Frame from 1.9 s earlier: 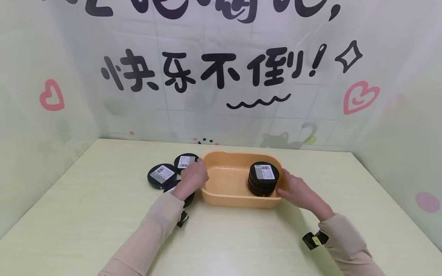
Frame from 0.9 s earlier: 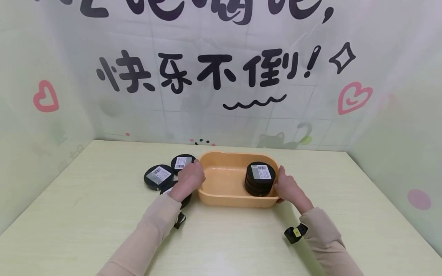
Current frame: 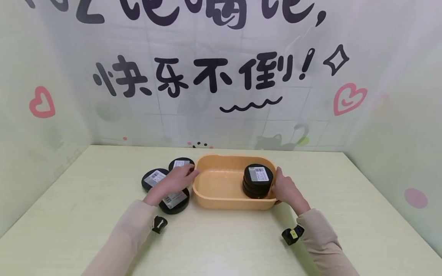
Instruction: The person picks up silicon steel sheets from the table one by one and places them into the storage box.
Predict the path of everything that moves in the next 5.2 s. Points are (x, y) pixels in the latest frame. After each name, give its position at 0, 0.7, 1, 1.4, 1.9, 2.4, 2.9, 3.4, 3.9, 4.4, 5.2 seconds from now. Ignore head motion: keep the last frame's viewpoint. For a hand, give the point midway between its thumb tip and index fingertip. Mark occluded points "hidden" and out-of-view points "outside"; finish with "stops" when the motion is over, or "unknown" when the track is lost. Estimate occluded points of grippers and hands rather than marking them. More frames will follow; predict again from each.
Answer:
black round steel disc with label: (174, 199) (174, 199) (174, 199) (174, 199) (174, 199) (175, 200) (173, 200) (173, 190) (186, 178) (203, 173) (214, 172)
left hand: (192, 172) (179, 197) (177, 201) (176, 201) (176, 201) (175, 202) (172, 201) (172, 190) (185, 178) (205, 174) (214, 171)

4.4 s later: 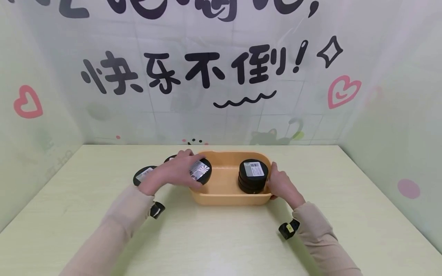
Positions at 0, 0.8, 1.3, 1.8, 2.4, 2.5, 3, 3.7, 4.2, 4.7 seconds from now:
black round steel disc with label: (197, 171) (208, 169) (214, 171) (215, 176) stops
left hand: (199, 172) (208, 168) (213, 170) (214, 178) (212, 182) (212, 182) (212, 180) (215, 173) (210, 162) (185, 155)

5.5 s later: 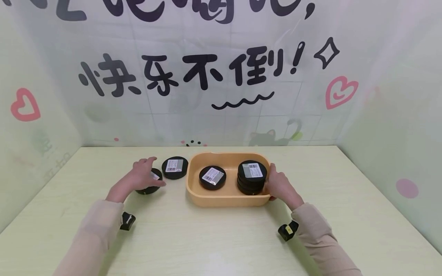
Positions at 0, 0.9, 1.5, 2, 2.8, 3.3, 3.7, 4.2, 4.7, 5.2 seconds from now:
black round steel disc with label: (148, 181) (148, 180) (146, 180) (150, 174) (173, 163) (188, 160) (200, 161) (207, 165) (212, 169) (213, 172)
left hand: (155, 171) (146, 182) (144, 183) (147, 176) (168, 162) (184, 158) (196, 161) (204, 163) (208, 168) (209, 171)

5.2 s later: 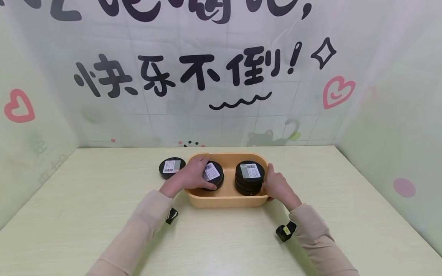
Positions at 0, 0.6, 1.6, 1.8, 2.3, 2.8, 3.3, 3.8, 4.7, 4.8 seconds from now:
left hand: (207, 172) (208, 174) (208, 176) (208, 177) (209, 175) (208, 175) (208, 175) (208, 174) (204, 159) (201, 158)

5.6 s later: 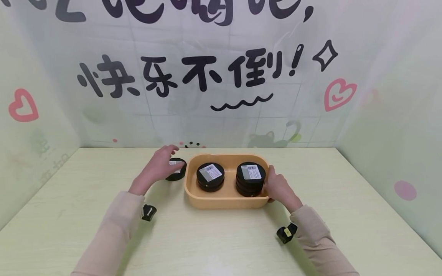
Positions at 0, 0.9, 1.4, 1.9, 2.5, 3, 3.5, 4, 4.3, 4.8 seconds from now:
black round steel disc with label: (175, 169) (175, 169) (175, 168) (176, 168) (175, 168) (175, 168) (171, 169) (173, 165) (178, 161) (186, 158)
left hand: (175, 156) (171, 164) (172, 163) (173, 166) (173, 170) (172, 171) (167, 171) (168, 167) (172, 163) (181, 158)

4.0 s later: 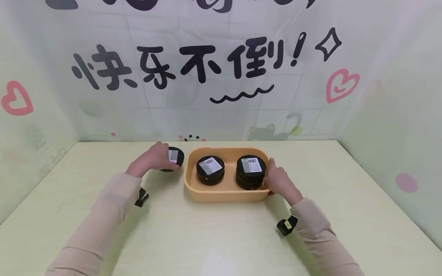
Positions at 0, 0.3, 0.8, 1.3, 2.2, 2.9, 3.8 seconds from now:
black round steel disc with label: (171, 159) (175, 155) (184, 152) (196, 155) (207, 163) (209, 163) (212, 163)
left hand: (167, 162) (171, 158) (180, 152) (192, 155) (204, 163) (206, 162) (210, 162)

